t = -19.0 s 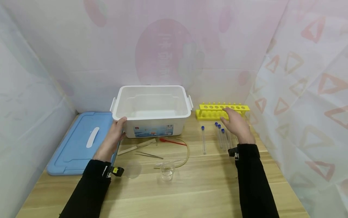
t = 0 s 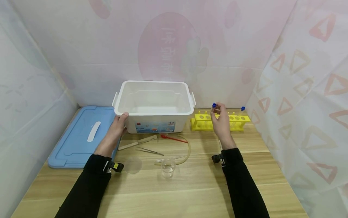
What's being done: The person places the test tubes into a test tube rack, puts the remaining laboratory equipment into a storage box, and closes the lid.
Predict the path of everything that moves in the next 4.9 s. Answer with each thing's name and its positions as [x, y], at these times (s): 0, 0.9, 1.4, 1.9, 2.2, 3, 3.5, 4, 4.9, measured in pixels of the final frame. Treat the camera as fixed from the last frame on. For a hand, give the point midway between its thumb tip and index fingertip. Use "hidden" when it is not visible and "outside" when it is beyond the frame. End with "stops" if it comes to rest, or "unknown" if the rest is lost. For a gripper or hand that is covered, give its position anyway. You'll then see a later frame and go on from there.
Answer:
right hand: [208, 109] [207, 112] [207, 114] [206, 122] [207, 125] [209, 131] [208, 131] [208, 135] [206, 134]

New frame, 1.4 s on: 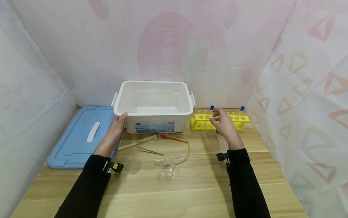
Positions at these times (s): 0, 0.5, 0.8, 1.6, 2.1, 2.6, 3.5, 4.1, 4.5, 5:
test tube with blue cap: [220, 144] [220, 144] [220, 144] [221, 144] [221, 144] [217, 147] [215, 145] [219, 137] [221, 130] [224, 121]
right hand: [206, 114] [206, 122] [207, 125] [209, 131] [208, 131] [208, 135] [205, 134] [207, 124] [209, 119] [215, 111]

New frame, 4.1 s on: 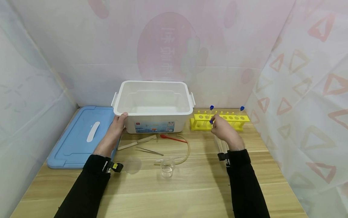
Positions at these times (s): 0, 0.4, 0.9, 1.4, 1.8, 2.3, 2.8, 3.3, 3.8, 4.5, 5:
test tube with blue cap: [219, 137] [221, 130] [224, 121] [225, 114] [228, 110] [227, 111] [225, 112] [224, 113] [222, 116] stops
right hand: [207, 124] [209, 119] [214, 111] [220, 104] [226, 101] [226, 102] [223, 104] [221, 106] [219, 109] stops

